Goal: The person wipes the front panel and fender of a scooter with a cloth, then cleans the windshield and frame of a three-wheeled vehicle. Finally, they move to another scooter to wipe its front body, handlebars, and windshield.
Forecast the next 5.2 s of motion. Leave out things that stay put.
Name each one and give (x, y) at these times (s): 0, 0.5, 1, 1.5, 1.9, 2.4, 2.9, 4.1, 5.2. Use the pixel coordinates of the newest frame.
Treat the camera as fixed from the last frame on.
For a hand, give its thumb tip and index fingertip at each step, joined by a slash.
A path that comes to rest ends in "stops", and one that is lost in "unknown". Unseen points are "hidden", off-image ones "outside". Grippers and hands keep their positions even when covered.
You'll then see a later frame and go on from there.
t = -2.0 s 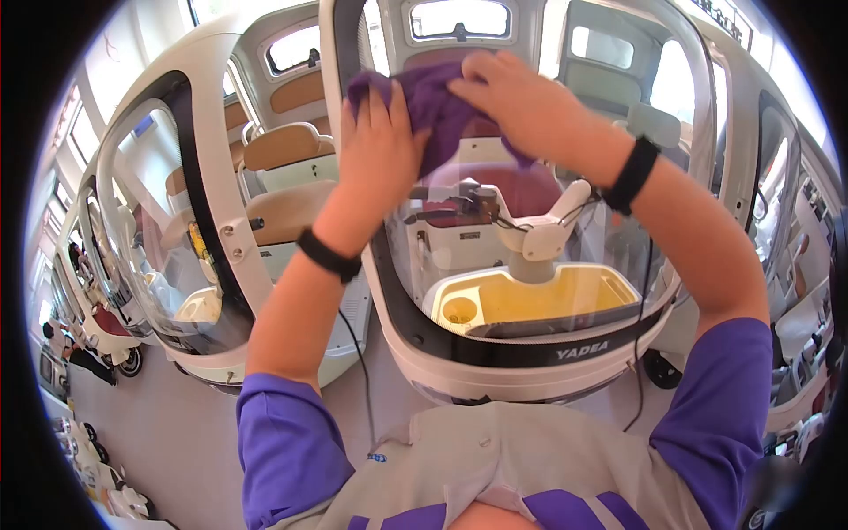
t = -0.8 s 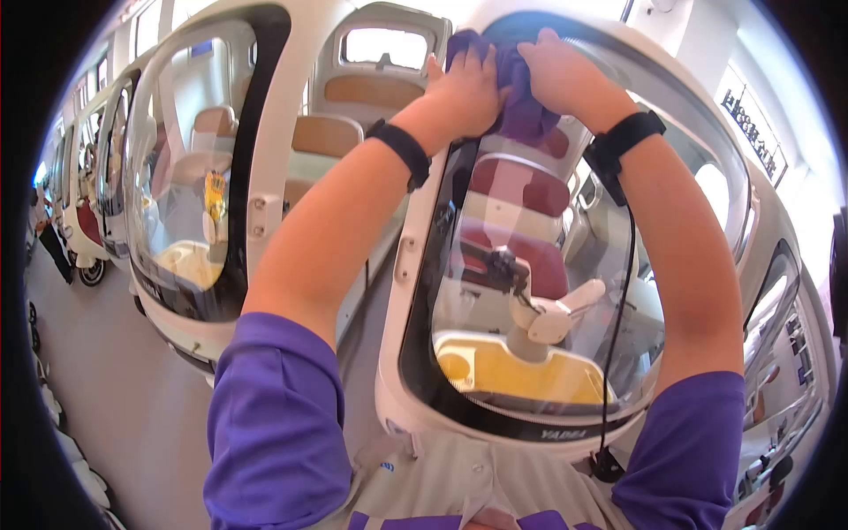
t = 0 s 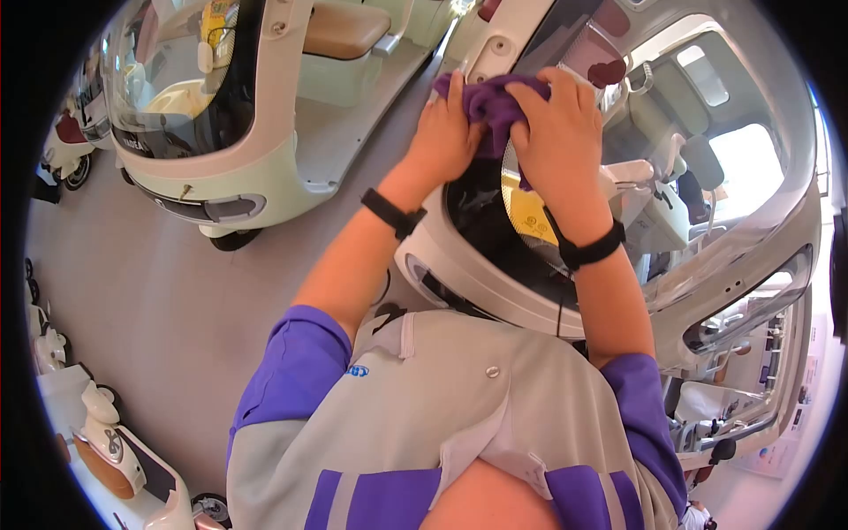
purple cloth: (494, 109) (453, 218) (555, 278) (572, 320) (608, 326) (620, 276) (586, 247) (481, 199) (200, 17)
left hand: (481, 127)/(453, 76) (456, 242)/(456, 203) (544, 298)/(558, 266) (548, 335)/(559, 322) (587, 338)/(598, 330) (587, 275)/(608, 257) (558, 268)/(572, 247) (449, 213)/(463, 184) (214, 35)/(192, 10)
right hand: (522, 120)/(513, 90) (476, 238)/(472, 226) (578, 304)/(576, 296) (589, 335)/(590, 326) (615, 337)/(622, 325) (631, 296)/(639, 281) (599, 274)/(612, 249) (503, 195)/(497, 176) (225, 16)/outside

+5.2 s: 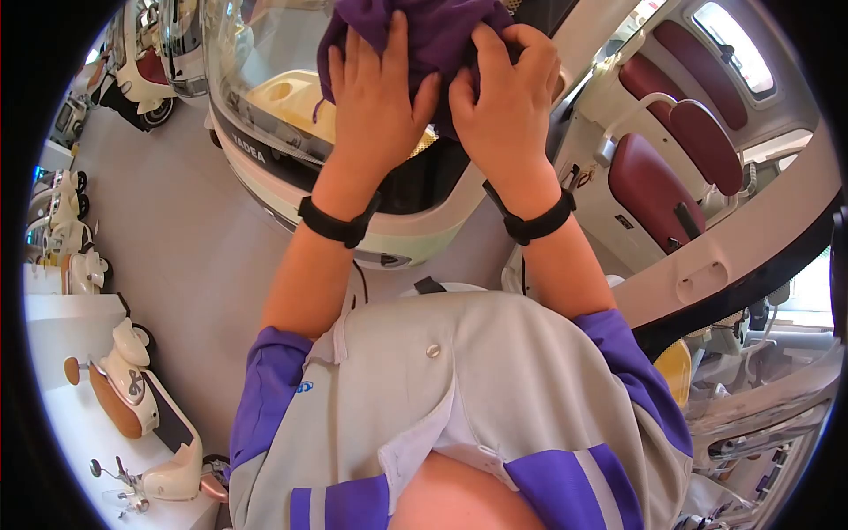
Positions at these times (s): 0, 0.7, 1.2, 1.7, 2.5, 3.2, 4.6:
purple cloth: (424, 46) (405, 3) (335, 115) outside (364, 131) (279, 140) (297, 177)
left hand: (435, 84)/(407, 22) (408, 52)/outside (343, 155)/(336, 104) (479, 23)/outside (348, 179)/(335, 154) (280, 177)/(265, 165) (288, 198)/(278, 175)
right hand: (473, 72)/(476, 31) (452, 17)/outside (366, 128)/(358, 110) (520, 59)/(541, 16) (344, 142)/(323, 124) (259, 154)/(247, 139) (302, 183)/(295, 167)

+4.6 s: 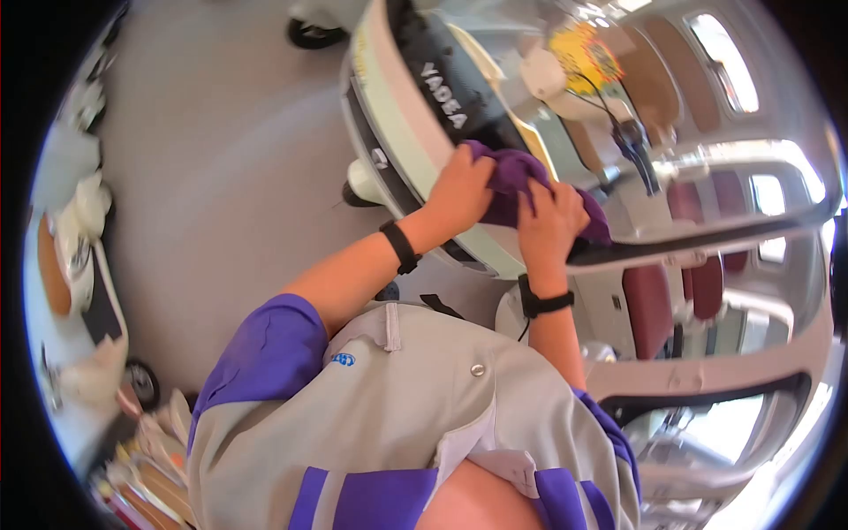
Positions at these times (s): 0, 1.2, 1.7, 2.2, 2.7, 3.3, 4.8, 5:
purple cloth: (519, 185) (51, 305) hidden hidden hidden hidden hidden hidden
left hand: (484, 189)/(492, 163) (45, 310)/(45, 299) unknown
right hand: (523, 195)/(532, 180) (43, 276)/(47, 279) unknown

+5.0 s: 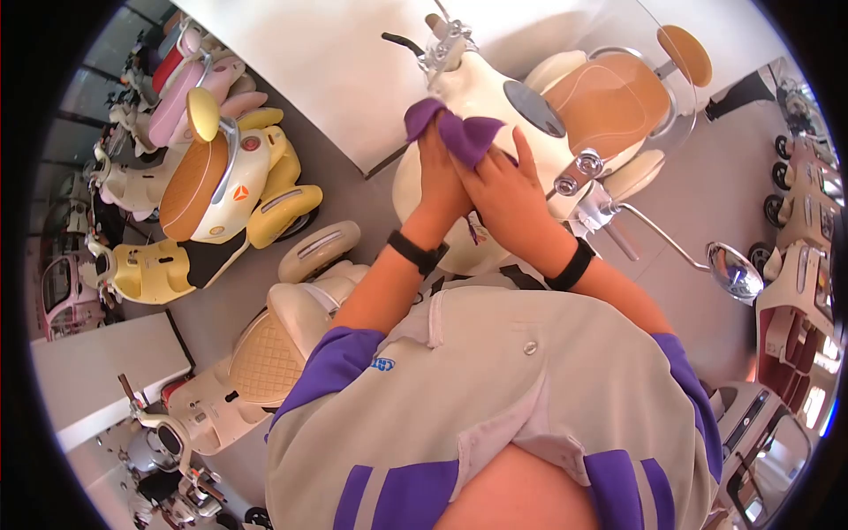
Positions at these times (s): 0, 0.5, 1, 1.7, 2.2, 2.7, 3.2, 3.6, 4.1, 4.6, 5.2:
purple cloth: (454, 134) (460, 132) (481, 187) (595, 175) (619, 162) (645, 126) (646, 107) (607, 163) (635, 117) (594, 184) (631, 217)
left hand: (492, 158)/(477, 121) (478, 151)/(469, 125) (502, 202)/(499, 178) (592, 198)/(612, 178) (607, 193)/(626, 152) (637, 168)/(650, 109) (645, 144)/(660, 91) (613, 199)/(626, 160) (628, 160)/(644, 94) (590, 218)/(620, 204) (625, 237)/(652, 214)
right hand: (482, 183)/(460, 145) (484, 187)/(461, 153) (507, 227)/(491, 212) (606, 226)/(632, 199) (639, 189)/(635, 163) (662, 147)/(655, 120) (662, 127)/(655, 104) (627, 180)/(623, 161) (657, 129)/(640, 118) (589, 205)/(586, 191) (633, 232)/(624, 225)

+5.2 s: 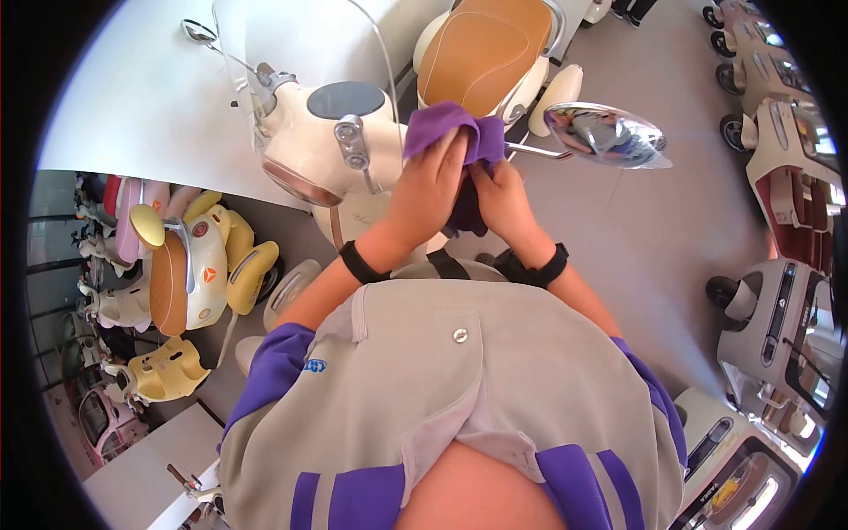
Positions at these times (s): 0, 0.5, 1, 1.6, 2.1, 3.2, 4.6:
purple cloth: (457, 146) (511, 155) (512, 181) (460, 182) (462, 181) (405, 190) (383, 173)
left hand: (461, 170)/(468, 130) (515, 169)/(518, 135) (509, 193)/(510, 178) (479, 201)/(472, 173) (465, 215)/(456, 205) (413, 212)/(400, 204) (363, 174)/(356, 160)
right hand: (471, 159)/(467, 157) (519, 164)/(509, 161) (520, 179)/(510, 183) (480, 167)/(473, 153) (467, 183)/(455, 176) (423, 197)/(399, 174) (417, 150)/(391, 104)

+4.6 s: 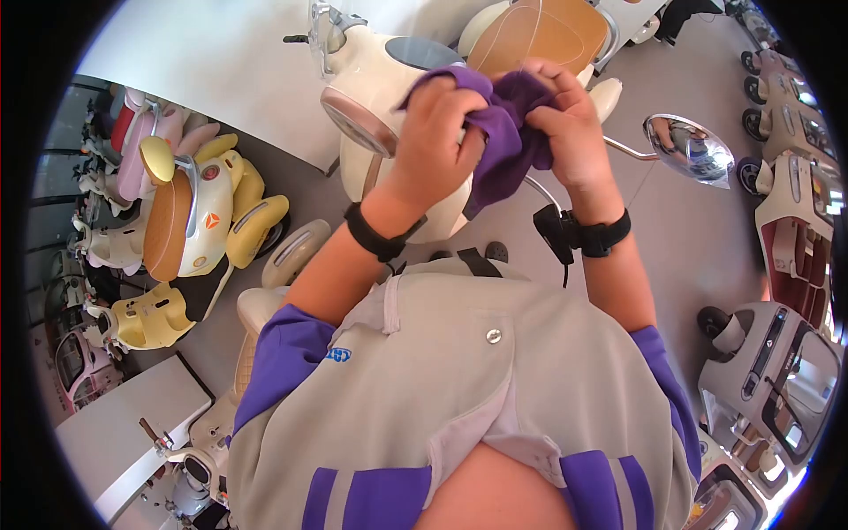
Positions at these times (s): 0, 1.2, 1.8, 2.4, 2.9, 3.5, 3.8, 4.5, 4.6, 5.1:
purple cloth: (497, 126) (461, 184) (660, 463) (673, 507) (701, 493) (722, 479) (743, 494) (754, 499) (747, 490) (756, 497)
left hand: (477, 120)/(483, 103) (431, 161)/(426, 148) (684, 443)/(684, 436) (700, 484)/(694, 486) (721, 485)/(717, 486) (720, 476)/(725, 480) (739, 492)/(748, 497) (751, 497)/(757, 500) (745, 484)/(748, 492) (754, 497)/(760, 498)
right hand: (532, 114)/(515, 64) (476, 171)/(473, 149) (670, 468)/(673, 460) (665, 524)/(669, 520) (691, 503)/(694, 504) (714, 489)/(720, 487) (736, 503)/(740, 504) (748, 501)/(751, 502) (742, 494)/(745, 494) (750, 503)/(752, 503)

